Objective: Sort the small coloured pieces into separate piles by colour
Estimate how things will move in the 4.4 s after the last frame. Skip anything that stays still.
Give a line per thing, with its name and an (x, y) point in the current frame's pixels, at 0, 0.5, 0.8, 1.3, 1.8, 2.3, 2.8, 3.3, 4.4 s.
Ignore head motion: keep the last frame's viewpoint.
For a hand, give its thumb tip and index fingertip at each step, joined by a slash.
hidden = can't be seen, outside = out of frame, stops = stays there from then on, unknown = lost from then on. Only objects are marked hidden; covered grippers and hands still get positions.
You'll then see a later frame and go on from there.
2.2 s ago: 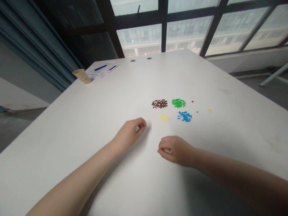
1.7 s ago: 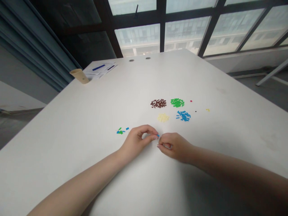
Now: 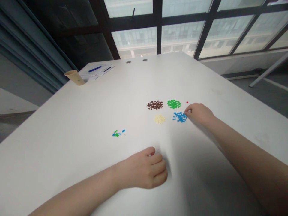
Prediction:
small blue piece: (124, 131) (124, 131) (130, 132) (141, 134) (153, 136) (154, 138) (180, 107) (183, 112) hidden
left hand: (162, 173)/(161, 173) (120, 129)/(122, 132) (122, 129)/(123, 133) (135, 129)/(137, 129) (152, 136)/(153, 135) (153, 139)/(152, 137) (156, 142)/(154, 142) (155, 142)/(155, 144) (126, 127)/(128, 129)
right hand: (186, 113)/(186, 114) (176, 123)/(174, 125) (166, 146)/(166, 150) (165, 145)/(165, 148) (164, 143)/(163, 147) (159, 144)/(157, 139) (180, 110)/(179, 109) (186, 112)/(184, 113) (169, 142)/(172, 148)

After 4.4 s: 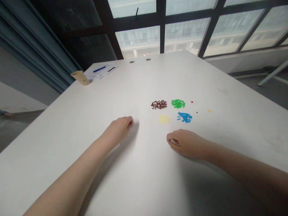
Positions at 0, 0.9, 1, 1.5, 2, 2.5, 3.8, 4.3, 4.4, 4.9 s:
small blue piece: hidden (159, 138) (159, 138) (161, 142) (183, 117) hidden hidden hidden hidden hidden
small white piece: (130, 133) (130, 133) (130, 133) (130, 133) (130, 133) (130, 133) (160, 137) (161, 139) (160, 138) (162, 141)
left hand: (130, 126)/(132, 128) (158, 139)/(156, 139) (159, 140)/(156, 140) (160, 143)/(158, 143) (161, 146)/(160, 147) (154, 135)/(155, 137) (158, 136)/(159, 132) (159, 139)/(159, 133) (159, 139)/(158, 133) (160, 141)/(160, 137)
right hand: (174, 142)/(177, 148) (166, 141)/(164, 142) (165, 141)/(162, 140) (165, 143)/(162, 143) (185, 116)/(185, 118) (185, 116)/(184, 119) (174, 169)/(178, 168) (171, 162)/(176, 162) (168, 148)/(170, 149) (166, 141)/(163, 142)

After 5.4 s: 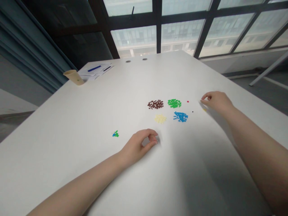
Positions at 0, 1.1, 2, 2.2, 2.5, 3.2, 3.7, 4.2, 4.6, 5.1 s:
small green piece: hidden hidden hidden hidden hidden (159, 149) (157, 148) (156, 144) (180, 104) (180, 104)
left hand: (155, 142)/(157, 137) (154, 140)/(156, 137) (115, 136)/(118, 136) (117, 134)/(119, 136) (133, 131)/(134, 134) (161, 153)/(156, 148) (159, 153)/(154, 148) (158, 149)/(153, 145) (159, 149)/(156, 142) (161, 150)/(159, 143)
right hand: (202, 100)/(202, 101) (202, 102)/(202, 102) (172, 176)/(177, 175) (171, 172)/(176, 171) (170, 172)/(176, 170) (168, 173)/(176, 169) (164, 164)/(170, 166) (160, 147)/(158, 145) (181, 106)/(180, 105) (183, 104)/(182, 104)

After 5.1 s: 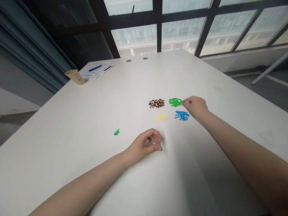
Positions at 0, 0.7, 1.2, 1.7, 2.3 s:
left hand: (162, 148)/(160, 142) (113, 126)/(116, 126) (119, 130)/(118, 133) (139, 133)/(141, 136) (158, 139)/(158, 139)
right hand: (184, 103)/(183, 103) (174, 128)/(174, 132) (167, 157)/(170, 162) stops

